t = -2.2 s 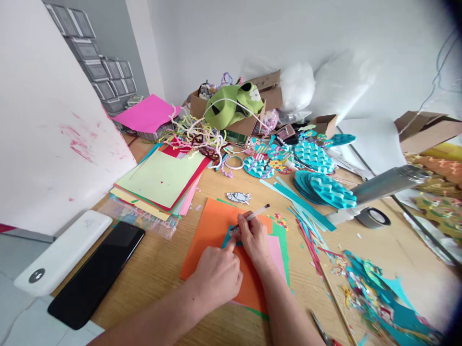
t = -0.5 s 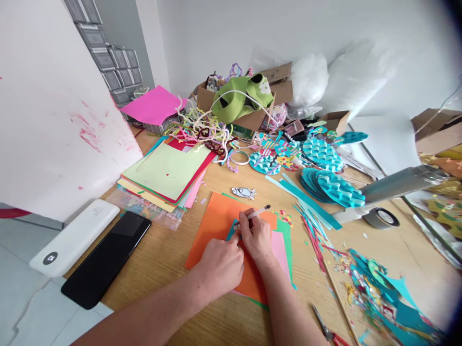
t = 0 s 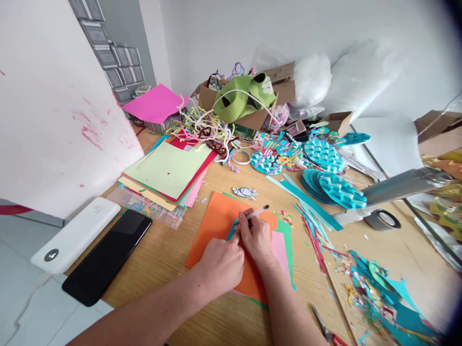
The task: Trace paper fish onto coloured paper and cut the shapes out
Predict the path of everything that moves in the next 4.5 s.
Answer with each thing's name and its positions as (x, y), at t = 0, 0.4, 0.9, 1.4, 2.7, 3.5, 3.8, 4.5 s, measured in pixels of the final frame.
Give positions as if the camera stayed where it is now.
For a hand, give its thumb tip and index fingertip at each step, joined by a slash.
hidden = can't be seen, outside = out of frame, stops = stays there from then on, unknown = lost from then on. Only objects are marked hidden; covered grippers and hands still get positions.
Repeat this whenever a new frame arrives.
left hand: (239, 257)/(236, 258) (239, 258)/(236, 258) (238, 257)/(236, 258) (238, 259)/(236, 259) (248, 260)/(244, 249) (246, 259)/(245, 246) (246, 259)/(244, 247) (245, 258)/(245, 240)

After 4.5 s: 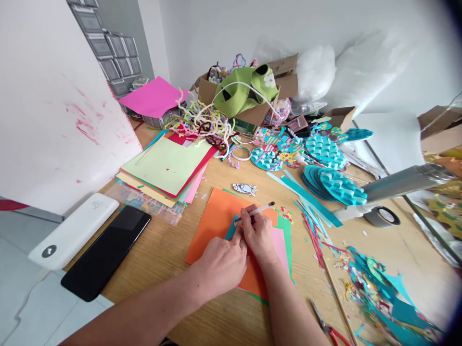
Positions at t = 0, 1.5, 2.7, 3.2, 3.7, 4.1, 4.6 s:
clear pen with black tip: (257, 210) (267, 235) (262, 246) (294, 240) (296, 178) (260, 235) (266, 229)
teal paper scrap with curved edge: (232, 228) (243, 226) (239, 228) (242, 230) (245, 228) (242, 227) (242, 226)
small paper fish template: (238, 222) (248, 229) (245, 226) (267, 216) (279, 187) stops
left hand: (244, 254)/(245, 237) (247, 242)/(247, 232) (226, 226)/(232, 218) (224, 225)/(231, 220) (228, 231)/(236, 221) (226, 237)/(237, 220) (225, 234)/(236, 211)
right hand: (243, 210)/(243, 220) (257, 229)/(253, 221) (257, 236)/(254, 230) (279, 227)/(281, 223) (281, 196)/(280, 189) (258, 233)/(253, 223) (263, 221)/(257, 221)

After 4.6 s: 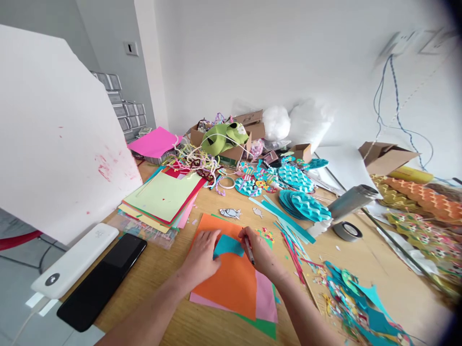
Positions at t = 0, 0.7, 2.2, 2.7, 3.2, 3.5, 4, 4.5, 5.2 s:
clear pen with black tip: (248, 248) (232, 202) (303, 260) (303, 286) (283, 278) (287, 279) (280, 217) (262, 206) (254, 210)
teal paper scrap with curved edge: (228, 246) (212, 200) (263, 256) (261, 277) (247, 261) (248, 260) (261, 207) (246, 199) (237, 203)
left hand: (214, 256)/(222, 233) (202, 228)/(199, 211) (211, 242)/(216, 230) (205, 249)/(202, 225) (234, 260)/(231, 262) (234, 259)/(229, 263) (218, 250)/(222, 252) (217, 251)/(222, 253) (215, 245)/(219, 241)
right hand: (245, 241)/(241, 241) (225, 201)/(227, 199) (283, 253)/(283, 254) (280, 275)/(281, 277) (260, 260)/(263, 262) (264, 262)/(267, 264) (268, 212)/(273, 213) (257, 204)/(257, 202) (249, 207)/(248, 205)

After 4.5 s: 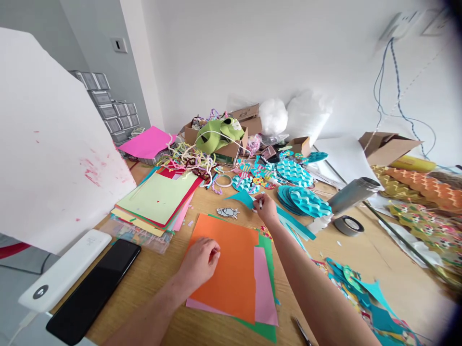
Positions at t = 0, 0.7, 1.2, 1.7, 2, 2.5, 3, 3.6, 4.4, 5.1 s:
clear pen with black tip: (260, 204) (251, 208) (256, 240) (260, 236) (280, 236) (296, 241) (344, 303) outside (305, 313) (273, 317)
teal paper scrap with curved edge: (243, 197) (233, 201) stops
orange paper sheet: (226, 265) (226, 265) (224, 264) (224, 265) (228, 261) (236, 258) (247, 269) (213, 277) (234, 270) (217, 263)
left hand: (214, 253)/(219, 255) (212, 247)/(215, 242) (206, 250)/(206, 230) (207, 246)/(204, 225) (205, 229)/(196, 214) (207, 236)/(204, 240) (204, 237)/(202, 234) (188, 231)/(189, 229) (194, 224)/(188, 204) (193, 224)/(186, 209)
right hand: (255, 202)/(255, 200) (246, 206)/(245, 203) (253, 245)/(248, 233) (258, 229)/(254, 227) (265, 228)/(269, 223) (283, 233)/(287, 229) (305, 268)/(315, 264) (264, 345)/outside (289, 282)/(295, 281) (260, 292)/(265, 296)

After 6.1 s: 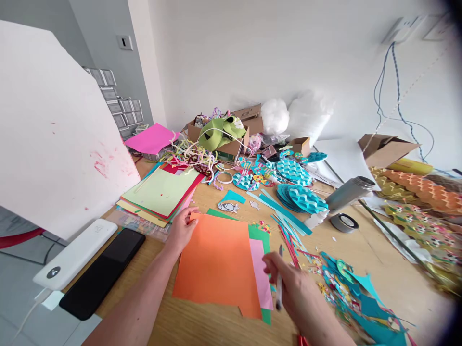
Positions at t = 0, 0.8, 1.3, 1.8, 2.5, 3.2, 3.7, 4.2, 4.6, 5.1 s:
clear pen with black tip: (279, 279) (233, 207) (263, 221) (264, 289) (266, 296) (265, 298) (265, 297) (264, 295) (271, 291) (268, 293)
orange paper sheet: (219, 262) (218, 260) (219, 258) (220, 251) stops
white paper fish with black outline: (230, 206) (226, 205) (248, 211) (248, 278) (243, 291) (245, 296) (246, 295) stops
left hand: (198, 220)/(199, 208) (195, 223)/(202, 209) (199, 219)/(203, 207) (215, 236)/(224, 226) (225, 281)/(241, 296) (228, 287)/(243, 302) (229, 286)/(243, 299) (229, 282)/(243, 295) stops
right hand: (266, 263)/(262, 269) (230, 208)/(227, 205) (249, 214)/(250, 211) (253, 282)/(246, 273) (254, 293)/(249, 289) (257, 298)/(249, 296) (260, 295)/(250, 294) (257, 291)/(249, 288) (263, 287)/(255, 282) (260, 292)/(253, 287)

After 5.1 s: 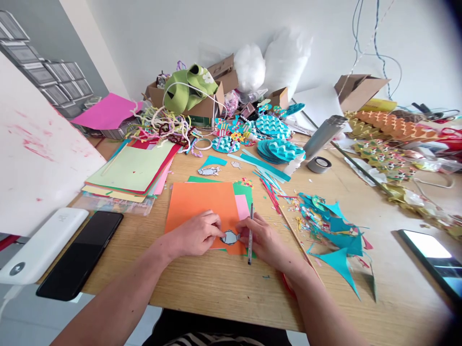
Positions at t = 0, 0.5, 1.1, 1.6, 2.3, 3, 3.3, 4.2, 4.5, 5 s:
clear pen with black tip: (250, 235) (250, 234) (250, 234) (250, 234) (247, 234) (246, 236) (253, 233) (258, 210) (240, 217) (237, 217)
left hand: (217, 235)/(228, 242) (217, 234)/(226, 242) (221, 241)/(228, 245) (222, 244)/(230, 248) (219, 245)/(235, 249) (217, 248)/(234, 246) (220, 253)/(236, 241) (227, 260)/(233, 244) (230, 262)/(232, 243) (232, 263)/(232, 245)
right hand: (244, 236)/(237, 233) (244, 237)/(236, 232) (244, 237)/(236, 232) (244, 236)/(237, 232) (242, 236)/(233, 235) (241, 238)/(232, 238) (242, 230)/(238, 226) (242, 204)/(233, 216) (227, 218)/(224, 225) (225, 222)/(229, 230)

